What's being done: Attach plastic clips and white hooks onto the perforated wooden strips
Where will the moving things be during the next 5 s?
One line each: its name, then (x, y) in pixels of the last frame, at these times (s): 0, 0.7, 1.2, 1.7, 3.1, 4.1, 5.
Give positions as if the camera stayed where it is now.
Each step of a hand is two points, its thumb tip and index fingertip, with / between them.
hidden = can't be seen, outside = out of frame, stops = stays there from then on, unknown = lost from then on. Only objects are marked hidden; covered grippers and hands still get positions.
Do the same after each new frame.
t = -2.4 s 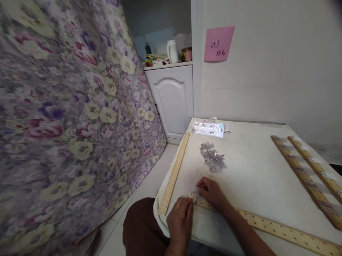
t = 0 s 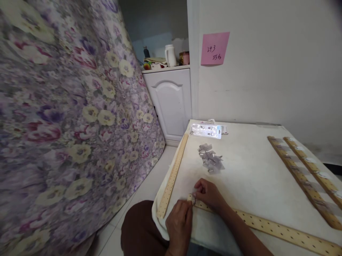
perforated wooden strip: (252, 221) (252, 221) (252, 219) (246, 216) stops
clear plastic clip: hidden hidden hidden hidden (204, 178) (201, 209) (203, 198)
left hand: (190, 207)/(193, 208) (190, 207)/(193, 208) (188, 207)/(189, 201) (180, 210)/(184, 206) (184, 210)/(187, 203) (198, 213)/(196, 206) (202, 210)/(202, 210)
right hand: (196, 195)/(196, 190) (196, 196)/(195, 188) (224, 204)/(223, 196) (248, 226)/(243, 217) (209, 181)/(208, 182) (217, 209)/(214, 210) (210, 191)/(204, 190)

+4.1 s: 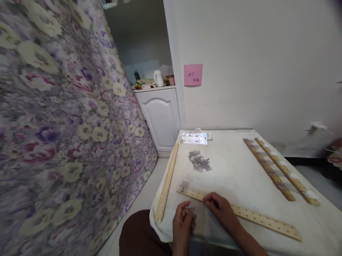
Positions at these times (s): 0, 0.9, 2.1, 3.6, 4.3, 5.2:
clear plastic clip: (194, 206) (196, 197) (194, 192) stops
left hand: (192, 209)/(190, 205) (196, 207)/(196, 207) (192, 198)/(194, 203) (192, 198)/(195, 203) (192, 197)/(195, 203) (192, 211)/(197, 205)
right hand: (207, 202)/(205, 204) (201, 190)/(196, 190) (199, 187)/(195, 185) stops

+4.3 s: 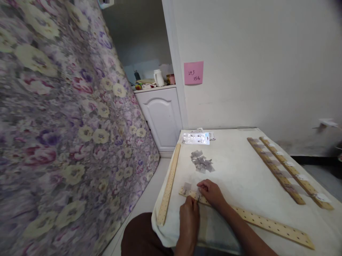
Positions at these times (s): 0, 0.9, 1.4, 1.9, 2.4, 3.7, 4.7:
left hand: (195, 200)/(198, 206) (195, 215)/(200, 209) (193, 217)/(197, 201) (194, 202)/(198, 202) (193, 202)/(198, 203) (195, 204)/(198, 199) (195, 205)/(199, 203)

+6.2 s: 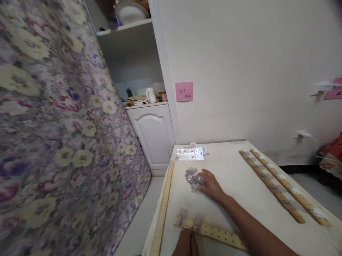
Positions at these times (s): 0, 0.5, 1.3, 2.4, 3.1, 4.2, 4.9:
clear plastic clip: hidden (204, 196) (221, 210) (221, 247) (221, 249) (219, 234) (217, 228)
right hand: (202, 189)/(199, 175) (211, 200)/(207, 194) (225, 209)/(224, 210) (225, 237)/(221, 235) (225, 244)/(222, 237) (221, 223)/(219, 225) (221, 220)/(220, 224)

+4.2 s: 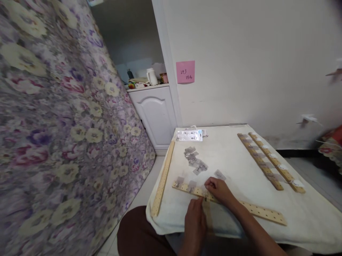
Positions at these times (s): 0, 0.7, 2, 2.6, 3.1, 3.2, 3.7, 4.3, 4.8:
left hand: (202, 209)/(205, 199) (202, 199)/(204, 199) (201, 199)/(204, 201) (200, 207)/(205, 198) (199, 209)/(204, 196) (199, 209)/(204, 197) (200, 206)/(205, 197) (201, 205)/(205, 198) (198, 208)/(203, 196)

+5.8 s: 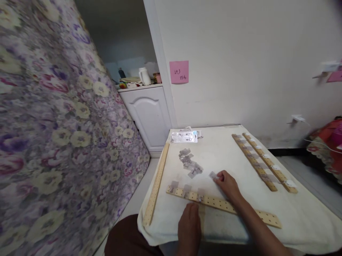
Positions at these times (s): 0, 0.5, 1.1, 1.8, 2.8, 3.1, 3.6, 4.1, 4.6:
clear plastic clip: (214, 176) (211, 178) (214, 184) (220, 202) (221, 201) (219, 200) stops
left hand: (194, 215)/(200, 209) (194, 215)/(200, 209) (206, 216)/(208, 219) (214, 203)/(217, 213) (217, 215)/(220, 216) (216, 214)/(217, 215) (215, 218)/(218, 212) (213, 225)/(218, 207) (212, 224)/(218, 207)
right hand: (216, 179)/(218, 177) (217, 180)/(218, 180) (219, 185)/(220, 185) (230, 197)/(226, 201) (223, 194)/(222, 196) stops

